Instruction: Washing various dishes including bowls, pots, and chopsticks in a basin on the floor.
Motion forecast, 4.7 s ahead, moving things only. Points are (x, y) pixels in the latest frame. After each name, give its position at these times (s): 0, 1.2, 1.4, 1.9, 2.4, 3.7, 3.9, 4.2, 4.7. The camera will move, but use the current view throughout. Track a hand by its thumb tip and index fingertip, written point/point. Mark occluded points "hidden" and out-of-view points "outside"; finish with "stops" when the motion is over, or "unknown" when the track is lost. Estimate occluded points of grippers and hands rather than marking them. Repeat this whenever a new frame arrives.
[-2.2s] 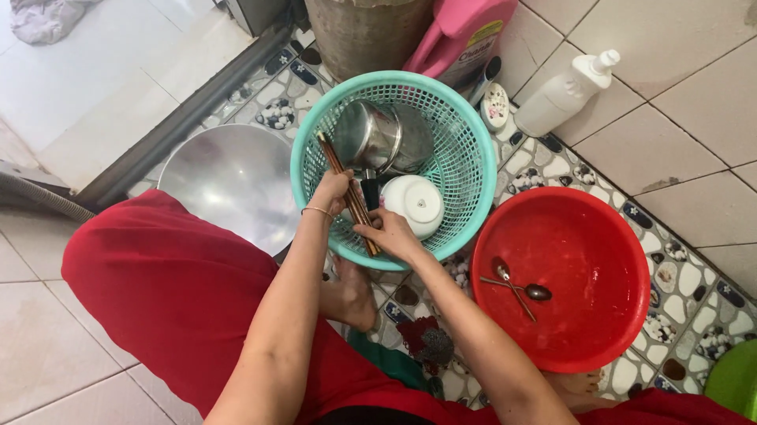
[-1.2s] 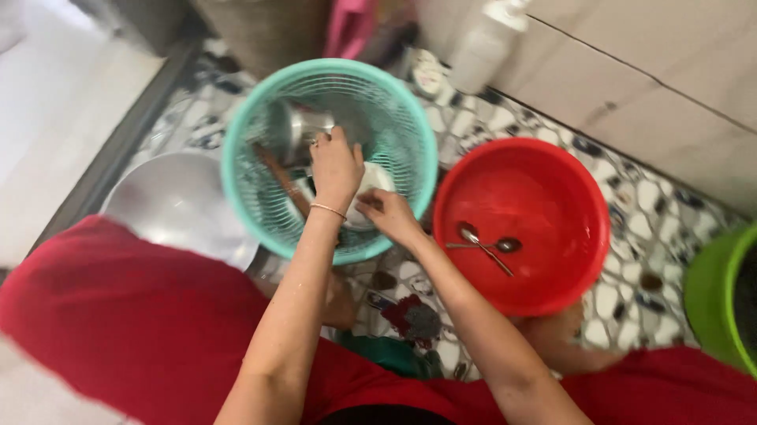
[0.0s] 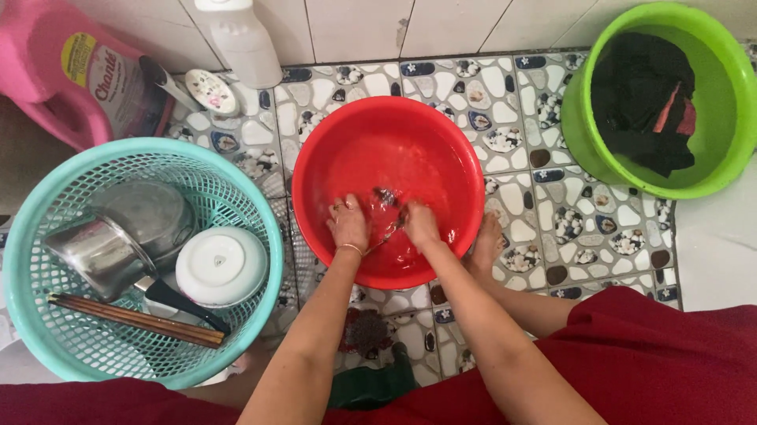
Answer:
metal spoon: (378, 240) (364, 216) (367, 184) (364, 193) (380, 202) (371, 200) (375, 167) (275, 190) (98, 262)
metal spoon: (393, 204) (403, 224) (395, 188) (430, 186) (399, 203) (390, 198) (386, 160) (305, 165) (151, 227)
left hand: (359, 217)/(354, 199) (365, 195)/(377, 201) (363, 168)/(376, 172) (350, 157)/(378, 154) (366, 176)/(372, 172) (373, 193)/(369, 185) (376, 174)/(371, 162) (319, 179)/(300, 154) (162, 222)/(152, 213)
right hand: (408, 215)/(404, 211) (403, 198)/(403, 187) (401, 166)/(399, 155) (436, 158)/(433, 149) (383, 168)/(385, 171) (392, 192)/(393, 181) (387, 161)/(384, 144) (331, 157)/(312, 124) (189, 238)/(142, 211)

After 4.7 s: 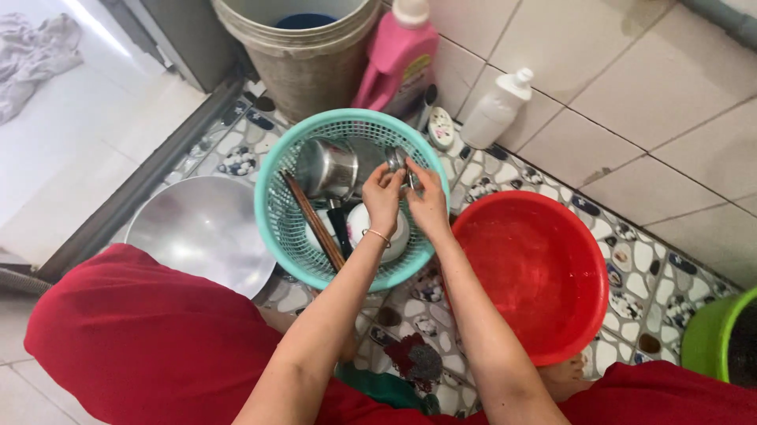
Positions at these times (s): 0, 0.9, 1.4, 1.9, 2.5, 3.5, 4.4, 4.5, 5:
metal spoon: (395, 165) (397, 192) hidden hidden hidden hidden (406, 202) stops
metal spoon: (403, 169) (404, 193) hidden hidden hidden hidden hidden hidden hidden
aluminium two-handled wok: (201, 240) (201, 240) (201, 240) (175, 228) (95, 120) (622, 249) (555, 243) (549, 245) (520, 270)
left hand: (402, 170)/(396, 162) (109, 208)/(114, 205) (103, 265)/(89, 289) (75, 262)/(85, 275) outside (623, 224)/(608, 220) (500, 209)/(500, 203) (492, 207)/(486, 205) (456, 211)/(450, 210)
right hand: (414, 190)/(409, 157) (401, 196)/(404, 178) (194, 178)/(191, 149) (244, 161)/(251, 161) (229, 49)/(226, 52) (681, 270)/(658, 274) (622, 279)/(617, 284) (617, 278)/(615, 285) (596, 290)/(608, 289)

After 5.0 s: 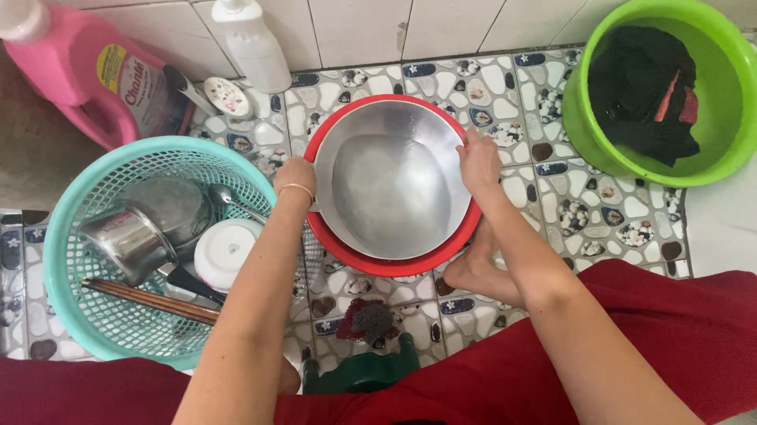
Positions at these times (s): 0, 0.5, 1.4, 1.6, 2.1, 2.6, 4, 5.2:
aluminium two-handled wok: (392, 179) (376, 202) (364, 184) (362, 186) (361, 184) (361, 185) (356, 182) (359, 178)
left hand: (303, 168)/(301, 170) (293, 201)/(290, 192) (288, 159)/(293, 146) (295, 169)/(286, 148) (290, 176)/(300, 162) (292, 175)/(298, 171) (286, 174)/(300, 175) (294, 169)/(301, 171)
right hand: (457, 149)/(466, 140) (425, 190)/(441, 153) (310, 191)/(326, 165) (314, 151)/(334, 119) (365, 220)/(382, 191) (312, 154)/(328, 115) (376, 179)/(387, 145) (378, 188)/(387, 162)

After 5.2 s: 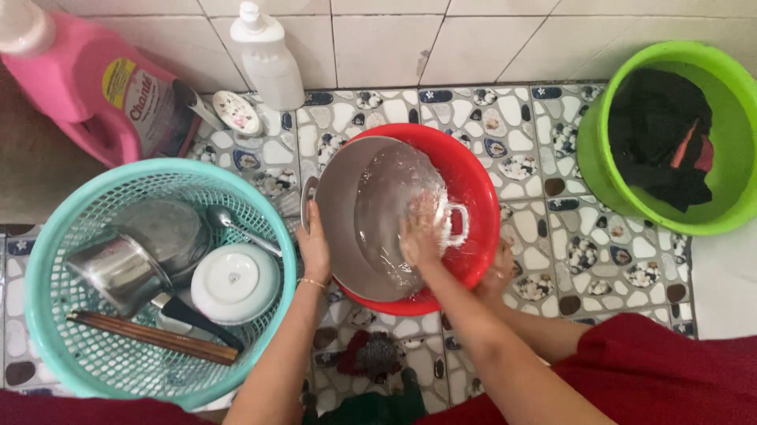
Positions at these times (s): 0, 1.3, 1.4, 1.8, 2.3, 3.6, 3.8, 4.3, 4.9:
aluminium two-handled wok: (381, 218) (332, 213) (328, 220) (385, 228) (369, 238) (375, 247) (372, 260) (374, 252) (382, 252)
left hand: (313, 206)/(319, 206) (301, 210)/(250, 185) (274, 211)/(240, 173) (311, 177)/(324, 155) (308, 187)/(328, 170) (305, 196)/(322, 180) (302, 202)/(320, 186) stops
right hand: (395, 224)/(406, 198) (439, 273)/(440, 227) (429, 282)/(433, 229) (468, 203)/(454, 199) (359, 164)/(355, 138) (347, 264)/(336, 227) (339, 176)/(329, 159) (412, 269)/(419, 235) (376, 165)/(362, 156)

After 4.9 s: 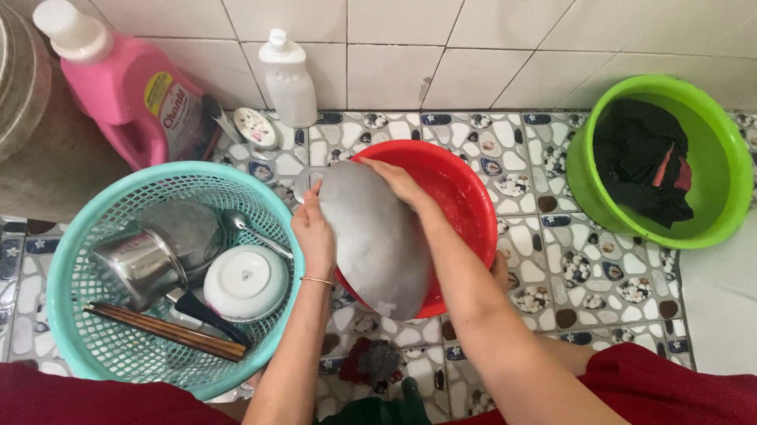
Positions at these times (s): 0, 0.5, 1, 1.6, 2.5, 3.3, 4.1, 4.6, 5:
aluminium two-handled wok: (374, 240) (373, 237) (380, 236) (423, 237) (384, 228) (400, 216) (502, 157) (504, 123) (199, 168)
left hand: (310, 193)/(323, 183) (306, 195)/(322, 185) (325, 189)/(338, 180) (439, 263)/(446, 253) (321, 222)/(318, 221) (323, 225)/(315, 231) (408, 203)/(418, 201) (350, 109)/(357, 110) outside
right hand: (371, 165)/(360, 158) (424, 230)/(423, 220) (414, 184)/(412, 185) (481, 238)/(476, 237) (395, 222)/(412, 197) (486, 179)/(483, 180) (621, 134)/(615, 122) (667, 209)/(663, 199) (395, 196)/(385, 190)

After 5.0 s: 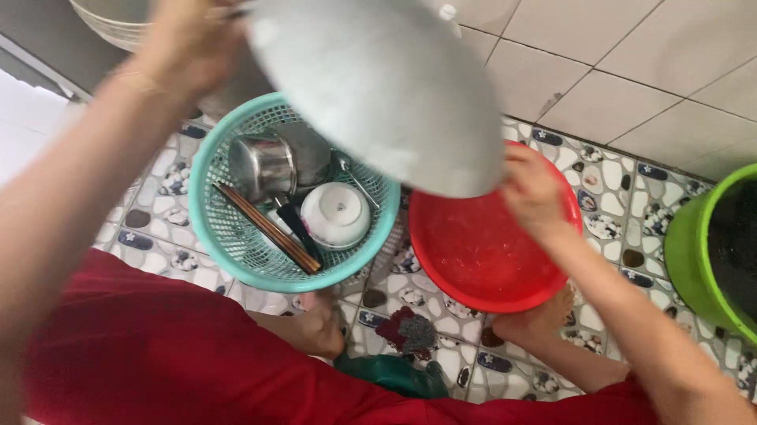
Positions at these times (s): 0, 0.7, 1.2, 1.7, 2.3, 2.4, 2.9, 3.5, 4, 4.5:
aluminium two-handled wok: (378, 89) (259, 178) (266, 194) (280, 197) (107, 232) (74, 246) (114, 244) (191, 216) stops
teal plastic colander basket: (296, 192) (296, 192) (286, 186) (294, 186) (130, 216) (98, 230) (134, 233) (197, 203) stops
shallow beige bowl: hidden hidden hidden hidden (210, 200) (210, 200) (210, 200) (210, 200) (210, 200) (315, 177)
left hand: outside (139, 195)/(146, 168) (167, 221)/(166, 197) (188, 228)/(199, 229) outside/(14, 298) outside (6, 302)/(24, 302) (101, 263)/(118, 263) (93, 242)/(95, 238) (344, 216)/(330, 214)
right hand: (511, 177)/(506, 167) (359, 165)/(353, 163) (356, 155)/(351, 150) (360, 140)/(366, 127) (215, 146)/(216, 135) (192, 157)/(195, 146) (208, 169)/(213, 159) (253, 146)/(256, 133) (303, 140)/(314, 126) (364, 163)/(362, 154)

